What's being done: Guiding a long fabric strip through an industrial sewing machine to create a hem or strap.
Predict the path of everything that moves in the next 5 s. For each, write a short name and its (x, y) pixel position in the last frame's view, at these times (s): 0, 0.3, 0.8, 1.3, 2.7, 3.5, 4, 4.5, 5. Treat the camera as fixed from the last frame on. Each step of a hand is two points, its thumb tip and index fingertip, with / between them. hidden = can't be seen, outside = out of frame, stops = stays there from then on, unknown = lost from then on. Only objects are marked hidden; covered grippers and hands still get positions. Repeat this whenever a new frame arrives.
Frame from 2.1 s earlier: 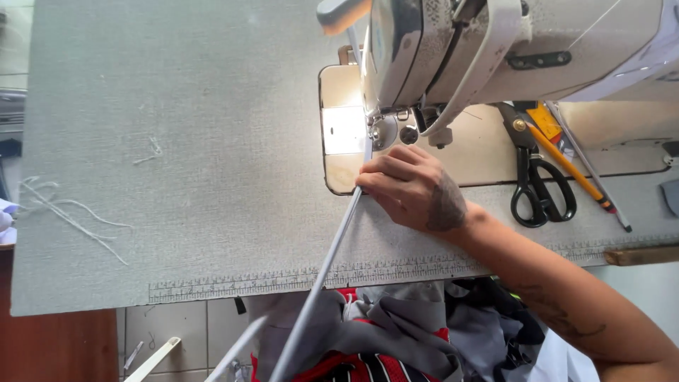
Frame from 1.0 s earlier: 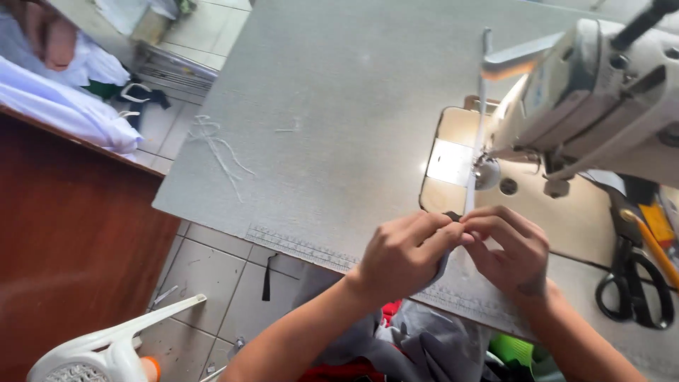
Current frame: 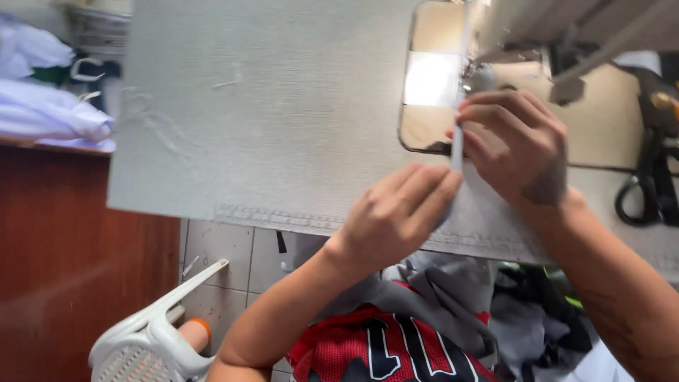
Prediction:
long narrow grey fabric strip: (457, 151) (459, 159) (448, 172) (453, 162) (457, 158) (450, 165) (453, 177) (457, 162) (460, 162)
left hand: (449, 192)/(457, 177) (438, 186)/(456, 181) (446, 195)/(429, 217) (439, 193)/(451, 185) (446, 187)/(459, 149) (441, 231)/(426, 235) (455, 202)/(443, 168) (460, 179)/(454, 174) (448, 193)/(457, 189)
right hand: (451, 124)/(460, 124) (454, 137)/(457, 145) (443, 146)/(449, 138) (440, 208)/(441, 197) (453, 192)/(457, 186) (459, 142)/(449, 139) (448, 158)/(451, 163) (452, 141)/(457, 135) (467, 111)/(463, 123)

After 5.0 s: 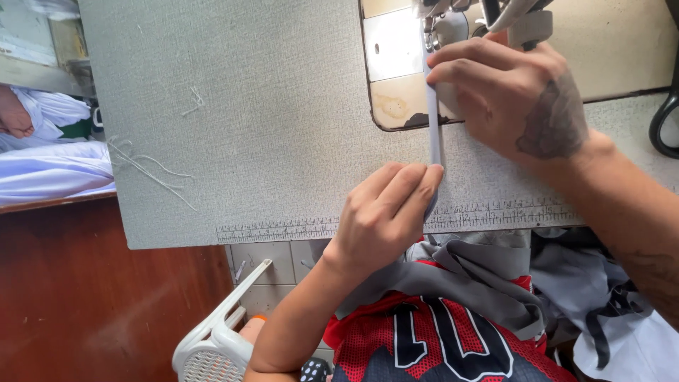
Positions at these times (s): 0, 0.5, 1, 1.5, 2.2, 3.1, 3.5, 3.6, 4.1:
long narrow grey fabric strip: (435, 138) (424, 124) (436, 150) (437, 131) (433, 118) (380, 170) (399, 154) (408, 157) (414, 153)
left hand: (423, 181)/(436, 171) (423, 182)/(426, 181) (415, 163)/(437, 139) (430, 177)/(440, 136) (422, 104)/(428, 63) (203, 372)/outside (198, 268)/(200, 273) (258, 211)/(252, 209) (401, 143)/(412, 123)
right hand: (434, 75)/(434, 90) (425, 159)/(428, 156) (432, 192)/(435, 185) (442, 192)/(446, 184) (426, 127)/(435, 114) (407, 117)/(407, 113) (409, 127)/(411, 130) (409, 129)/(414, 129) (430, 119)/(417, 123)

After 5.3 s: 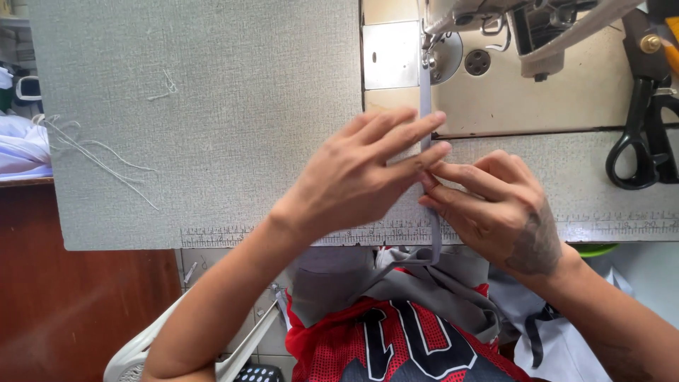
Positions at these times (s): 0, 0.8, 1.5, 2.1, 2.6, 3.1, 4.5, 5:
long narrow grey fabric strip: (428, 170) (433, 151) (427, 146) (392, 171) (389, 162) (405, 161) (430, 175) (430, 178)
left hand: (419, 171)/(438, 149) (417, 185)/(434, 141) (416, 111)/(420, 69) (372, 292)/(385, 259) (299, 187)/(278, 152) (388, 159)/(406, 144) (431, 216)/(431, 197) (425, 204)/(417, 199)
right hand: (424, 196)/(422, 180) (432, 198)/(438, 188) (417, 127)/(427, 116) (404, 112)/(402, 117) (400, 134)/(402, 133) (413, 140)/(410, 140) (425, 178)/(437, 161) (423, 198)/(429, 191)

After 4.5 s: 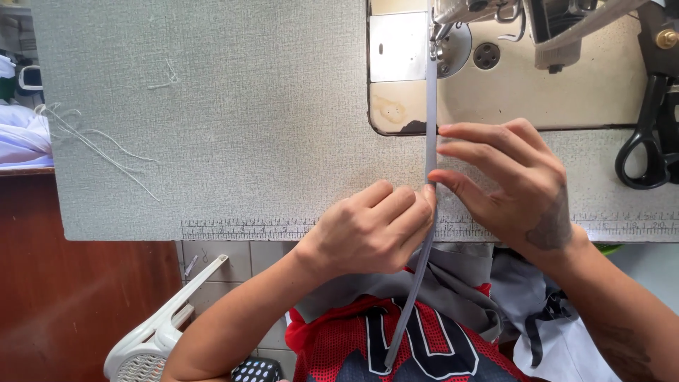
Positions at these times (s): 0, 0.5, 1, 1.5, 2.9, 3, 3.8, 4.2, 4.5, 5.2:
long narrow grey fabric strip: (431, 170) (430, 173) (432, 166) (430, 160) (396, 180) (400, 175) (423, 179) (429, 159) (430, 161) (433, 156)
left hand: (431, 211)/(431, 192) (425, 199)/(417, 194) (427, 183)/(436, 150) (427, 162)/(434, 112) (358, 289)/(358, 273) (391, 274)/(360, 277) (424, 176)/(418, 170) (439, 187)/(432, 180) (434, 190)/(424, 200) (424, 164)/(437, 141)
right hand: (425, 172)/(438, 156) (423, 193)/(430, 186) (428, 210)/(432, 210) (426, 177)/(428, 173) (411, 143)/(412, 141) (408, 145)/(412, 145) (437, 138)/(418, 143) (435, 100)/(435, 102) (424, 114)/(430, 111) (427, 195)/(429, 182)

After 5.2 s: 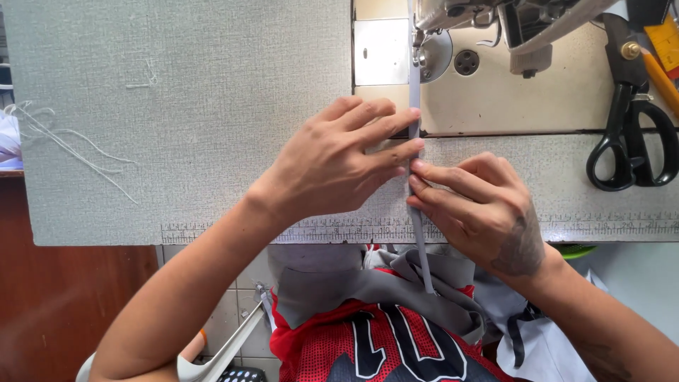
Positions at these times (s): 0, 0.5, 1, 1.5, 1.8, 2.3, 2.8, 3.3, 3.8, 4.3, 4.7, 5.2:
long narrow grey fabric strip: (415, 159) (416, 159) (412, 141) (407, 112) (407, 117) (412, 106) (416, 97) (419, 127) (410, 112) (413, 123) (414, 113) (411, 87)
left hand: (407, 167)/(419, 144) (407, 188)/(418, 142) (410, 173)/(414, 120) (414, 126)/(404, 78) (432, 202)/(397, 190) (421, 182)/(382, 143) (420, 171)/(411, 163) (437, 182)/(420, 181) (413, 204)/(402, 209) (399, 154)/(415, 139) (414, 157)/(413, 129) (413, 102)/(409, 70)
right hand: (409, 197)/(412, 185) (414, 208)/(421, 202) (409, 188)/(416, 182) (399, 131)/(411, 122) (406, 122)/(414, 123) (404, 140)/(400, 131) (413, 133)/(408, 128) (415, 115)/(416, 114) (400, 164)/(407, 149) (408, 195)/(413, 189) (410, 184)/(414, 179) (408, 116)/(411, 112)

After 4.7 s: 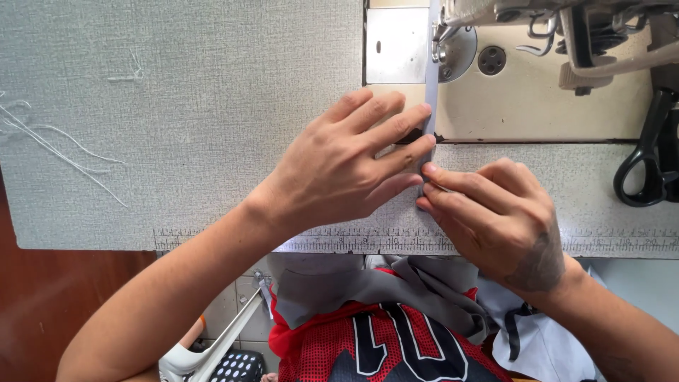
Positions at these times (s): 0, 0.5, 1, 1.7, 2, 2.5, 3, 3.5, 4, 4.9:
long narrow grey fabric strip: (430, 123) (427, 94) (431, 88) (432, 82) (430, 77) (435, 70) (426, 77) (429, 76) (425, 48) outside
left hand: (428, 172)/(428, 141) (429, 111)/(426, 75) (407, 111)/(418, 104) (441, 138)/(426, 112) (436, 117)/(420, 124) (427, 106)/(430, 108) (425, 122)/(420, 124) (420, 130)/(423, 112) (415, 103)/(423, 70) (401, 2)/outside
right hand: (421, 200)/(425, 194) (422, 127)/(426, 122) (435, 130)/(434, 128) (444, 129)/(446, 119) (440, 113)/(428, 89) (440, 95)/(432, 78) (452, 111)/(422, 109) (444, 125)/(427, 122) (441, 94)/(427, 78) (456, 98)/(446, 63)

